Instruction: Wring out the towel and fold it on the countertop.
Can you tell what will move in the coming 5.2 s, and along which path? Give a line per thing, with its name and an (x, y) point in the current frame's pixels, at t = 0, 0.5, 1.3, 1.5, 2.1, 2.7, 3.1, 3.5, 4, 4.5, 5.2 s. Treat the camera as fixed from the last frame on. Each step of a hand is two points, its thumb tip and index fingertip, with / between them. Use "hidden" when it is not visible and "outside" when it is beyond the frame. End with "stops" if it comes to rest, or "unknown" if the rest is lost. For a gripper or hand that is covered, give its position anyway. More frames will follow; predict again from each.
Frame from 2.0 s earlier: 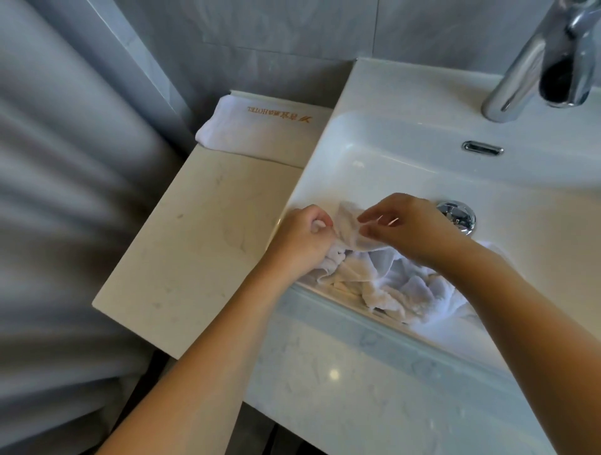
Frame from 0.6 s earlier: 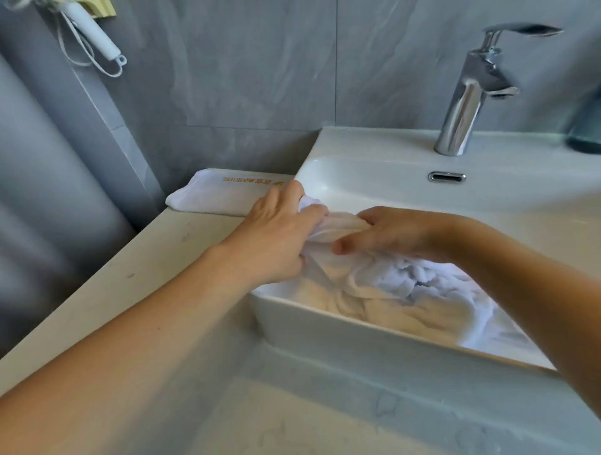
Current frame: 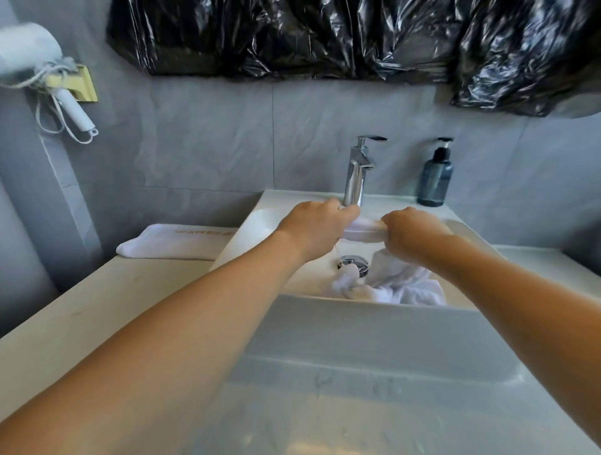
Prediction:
wet white towel: (390, 272) (348, 269) (366, 270) (366, 269) (358, 273) (356, 269) (359, 265) (363, 275) (418, 290) (369, 268) (369, 271)
left hand: (327, 223)/(342, 211) (265, 233)/(275, 221) (289, 252)/(298, 232) (289, 243)/(287, 237) (288, 225)/(283, 235) (295, 237)/(288, 206) (292, 234)/(296, 232) (270, 207)/(286, 203) (310, 231)/(332, 232) (285, 190)/(293, 198) (293, 223)/(291, 223)
right hand: (390, 237)/(386, 235) (303, 259)/(307, 256) (306, 230)/(318, 218) (320, 239)/(323, 222) (305, 235)/(315, 233) (317, 230)/(318, 228) (316, 234)/(317, 224) (316, 278)/(318, 268) (399, 286)/(396, 280) (311, 239)/(297, 254) (312, 244)/(314, 241)

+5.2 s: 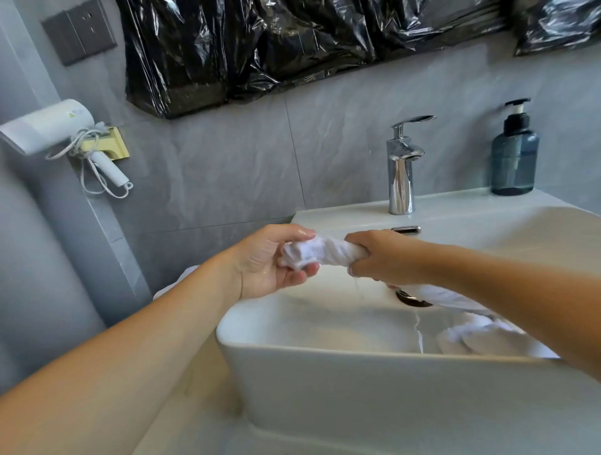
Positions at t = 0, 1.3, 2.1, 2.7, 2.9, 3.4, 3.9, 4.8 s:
wet white towel: (441, 297) (444, 298) (456, 324) (426, 306) (428, 316) (326, 286) (336, 285) (342, 287)
left hand: (321, 244)/(321, 245) (313, 251)/(336, 238) (345, 313)/(330, 310) (313, 269)/(321, 255) (311, 263)/(305, 265) (316, 322)/(284, 308) (305, 287)/(303, 279) (314, 293)/(318, 281)
right hand: (354, 268)/(355, 263) (346, 292)/(370, 282) (339, 269)/(348, 262) (349, 299)/(360, 294) (344, 293)/(357, 287) (327, 296)/(327, 282) (350, 289)/(358, 290) (350, 287)/(359, 291)

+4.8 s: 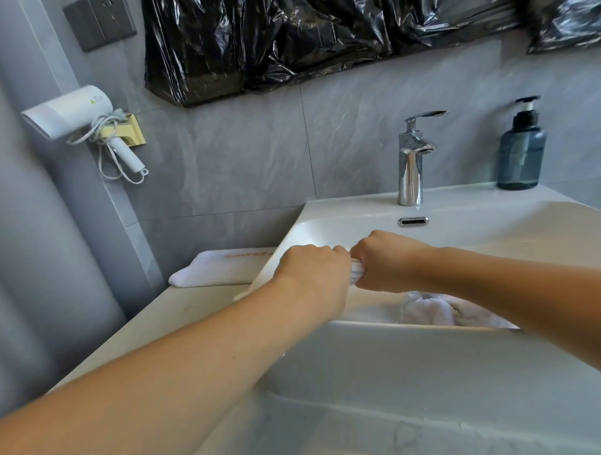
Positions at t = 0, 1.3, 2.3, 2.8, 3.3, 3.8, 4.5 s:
wet white towel: (356, 270) (362, 255) (357, 233) (360, 207) (360, 223) (381, 251) (348, 242)
left hand: (330, 275)/(335, 264) (355, 272)/(340, 275) (344, 245)/(337, 252) (317, 227)/(318, 241) (293, 232)/(298, 236) (317, 251)/(316, 256) (327, 246)/(331, 246)
right hand: (362, 271)/(371, 274) (368, 258)/(370, 255) (392, 239)/(385, 229) (441, 195)/(427, 175) (461, 251)/(448, 236) (548, 230)/(518, 212) (368, 278)/(358, 268)

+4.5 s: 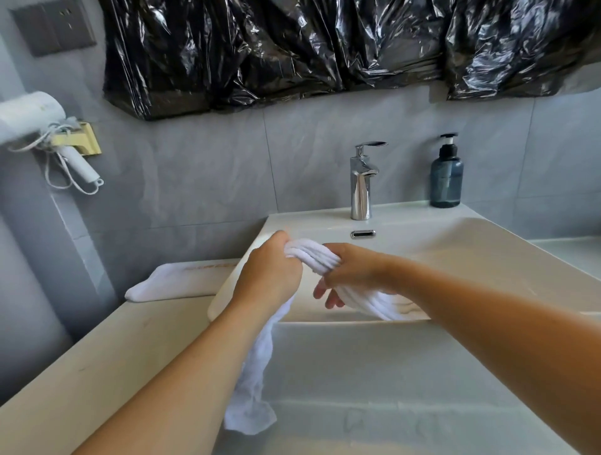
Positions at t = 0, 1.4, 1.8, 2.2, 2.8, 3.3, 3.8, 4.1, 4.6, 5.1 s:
wet white towel: (305, 253) (312, 272) (321, 267) (320, 276) (311, 263) (337, 267) (326, 255) (334, 257) (336, 254) (337, 252)
left hand: (287, 257)/(291, 257) (299, 272)/(295, 271) (303, 261)/(299, 275) (314, 246)/(310, 291) (317, 244)/(306, 279) (321, 287)/(316, 267) (325, 265)/(315, 266) (321, 258)/(317, 261) (312, 259)/(319, 253) (318, 265)/(320, 260)
right hand: (322, 284)/(314, 276) (333, 281)/(328, 297) (332, 293)/(329, 287) (327, 284)/(332, 277) (337, 289)/(345, 281) (350, 263)/(351, 266) (346, 259)/(354, 261) (349, 272)/(354, 268) (342, 269)/(353, 264) (349, 260)/(355, 253)

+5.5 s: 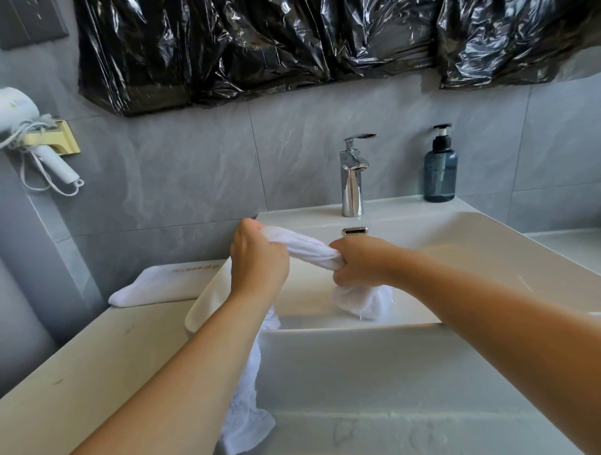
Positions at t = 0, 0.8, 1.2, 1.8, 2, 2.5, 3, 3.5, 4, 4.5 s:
wet white towel: (291, 244) (292, 249) (287, 237) (284, 238) (289, 234) (315, 253) (293, 242) (286, 244) (303, 255) (306, 265)
left hand: (261, 242)/(262, 227) (269, 247)/(265, 223) (259, 247)/(267, 255) (262, 239)/(270, 228) (257, 236)/(266, 231) (302, 261)/(303, 256) (258, 242)/(265, 241) (252, 243)/(258, 240) (277, 247)/(286, 250) (273, 254)/(289, 246)
right hand: (341, 274)/(340, 269) (351, 268)/(339, 241) (369, 238)/(328, 226) (307, 298)/(304, 275) (329, 262)/(332, 259) (336, 270)/(340, 255) (348, 274)/(337, 259) (331, 277)/(335, 276) (348, 282)/(353, 278) (344, 274)/(350, 275)

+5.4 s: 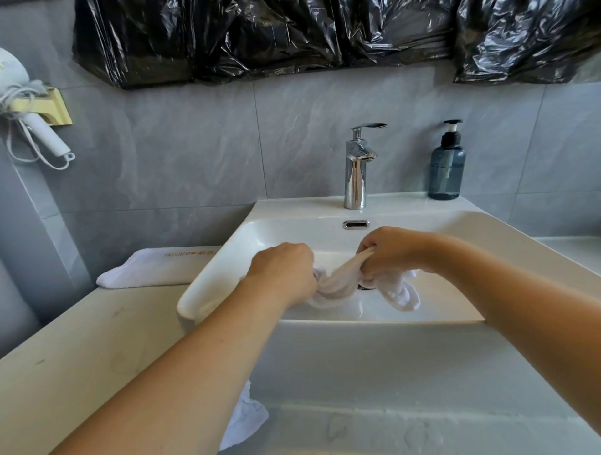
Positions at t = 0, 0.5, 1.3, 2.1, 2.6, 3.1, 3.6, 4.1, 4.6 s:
wet white towel: (329, 284) (304, 251) (296, 257) (296, 247) (294, 239) (303, 241) (286, 233) (291, 234) (292, 226)
left hand: (309, 268)/(306, 273) (264, 232)/(263, 226) (257, 235)/(255, 238) (252, 241)/(252, 242) (269, 223)/(284, 220) (275, 222)/(297, 213) (241, 218)/(254, 210) (243, 220)/(254, 215) (254, 219)/(268, 212)
right hand: (364, 274)/(356, 267) (348, 284)/(343, 287) (352, 263)/(348, 268) (378, 223)/(371, 221) (361, 223)/(384, 251) (324, 287)/(327, 276) (342, 275)/(324, 279) (332, 263)/(326, 259) (348, 273)/(333, 263)

